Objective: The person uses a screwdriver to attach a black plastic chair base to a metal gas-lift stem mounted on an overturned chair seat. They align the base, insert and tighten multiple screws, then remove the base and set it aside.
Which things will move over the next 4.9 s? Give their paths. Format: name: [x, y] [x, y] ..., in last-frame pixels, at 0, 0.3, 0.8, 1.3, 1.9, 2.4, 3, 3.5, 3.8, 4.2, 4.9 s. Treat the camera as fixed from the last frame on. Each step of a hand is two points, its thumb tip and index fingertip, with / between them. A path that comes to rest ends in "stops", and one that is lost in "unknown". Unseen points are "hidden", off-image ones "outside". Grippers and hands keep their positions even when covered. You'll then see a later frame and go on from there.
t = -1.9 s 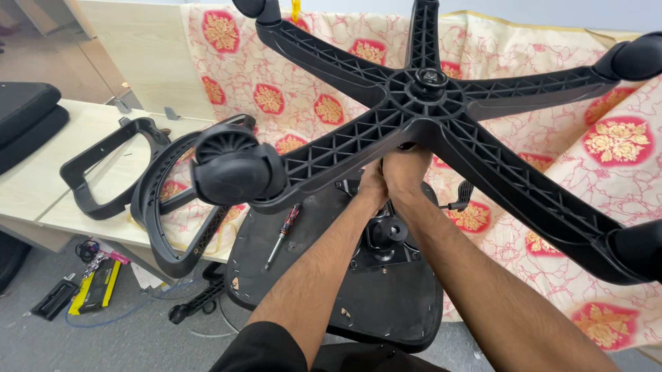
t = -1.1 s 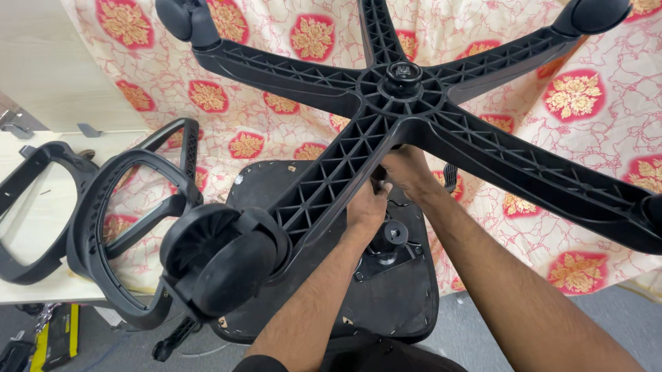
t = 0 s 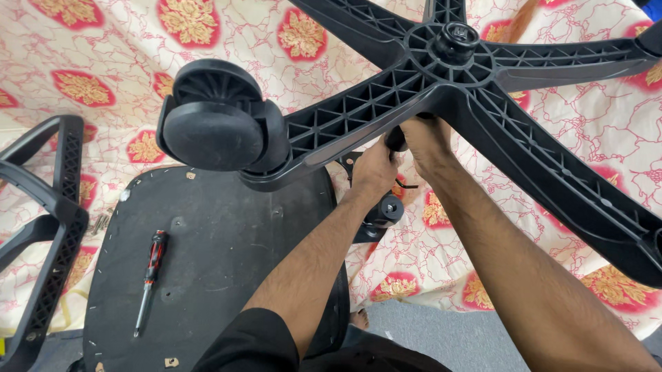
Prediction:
black five-star chair base with casters and gas lift: [449, 60] [473, 53] [487, 22] [458, 53] [442, 69] [445, 73] [429, 96] stops
black chair seat: [219, 274] [219, 274] [219, 274] [219, 274] [219, 274] [219, 274] [219, 274] [257, 259] [245, 263] [250, 266] [241, 273]
red and black screwdriver: [151, 275] [151, 275] [151, 275] [151, 275] [151, 275] [151, 275] [151, 275] [151, 275] [151, 275] [171, 271] [211, 263]
left hand: [399, 159]/[393, 141] [412, 150]/[407, 130] [424, 133]/[420, 117] [422, 144]/[414, 127] [414, 153]/[408, 136] [406, 157]/[397, 146] [327, 206]/[335, 197] [253, 255]/[252, 230] [214, 269]/[190, 240] [188, 278]/[180, 238] [218, 253]/[208, 229]
right hand: [398, 113]/[404, 108] [415, 99]/[420, 97] [419, 74]/[429, 67] [413, 96]/[417, 98] [403, 107]/[405, 112] [401, 117]/[410, 118] [336, 205]/[347, 192] [258, 251]/[260, 235] [242, 270]/[245, 242] [240, 283]/[248, 245] [201, 269]/[211, 247]

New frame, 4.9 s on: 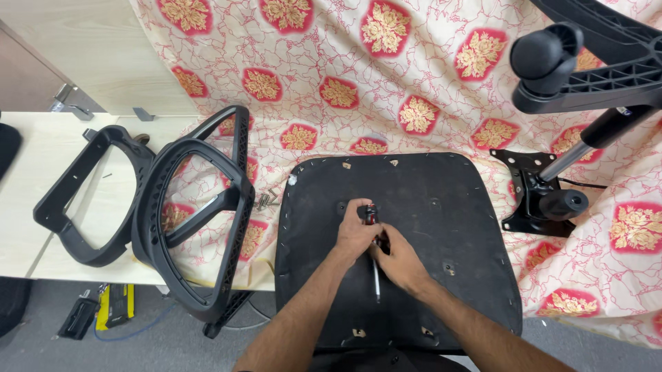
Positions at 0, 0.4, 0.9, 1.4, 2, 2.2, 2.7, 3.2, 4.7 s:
black chair seat: [393, 248] [393, 248] [394, 245] [397, 252] [394, 254] [396, 254] [408, 234] [423, 221] [405, 235]
red and black screwdriver: [372, 236] [378, 238] [459, 262] [497, 262] [501, 256] [505, 255] [527, 248] [537, 233] [344, 211]
left hand: [381, 227]/[368, 203] [351, 229]/[349, 213] [299, 249]/[274, 219] [299, 255]/[280, 233] [308, 245]/[294, 234] [309, 244]/[295, 229] [322, 218]/[310, 208] [340, 205]/[325, 196] [247, 232]/[250, 213]
right hand: [371, 240]/[375, 220] [363, 240]/[371, 231] [449, 265]/[462, 255] [469, 266]/[506, 257] [477, 267]/[507, 279] [481, 267]/[510, 278] [495, 256]/[515, 267] [503, 238]/[526, 231] [340, 222]/[349, 207]

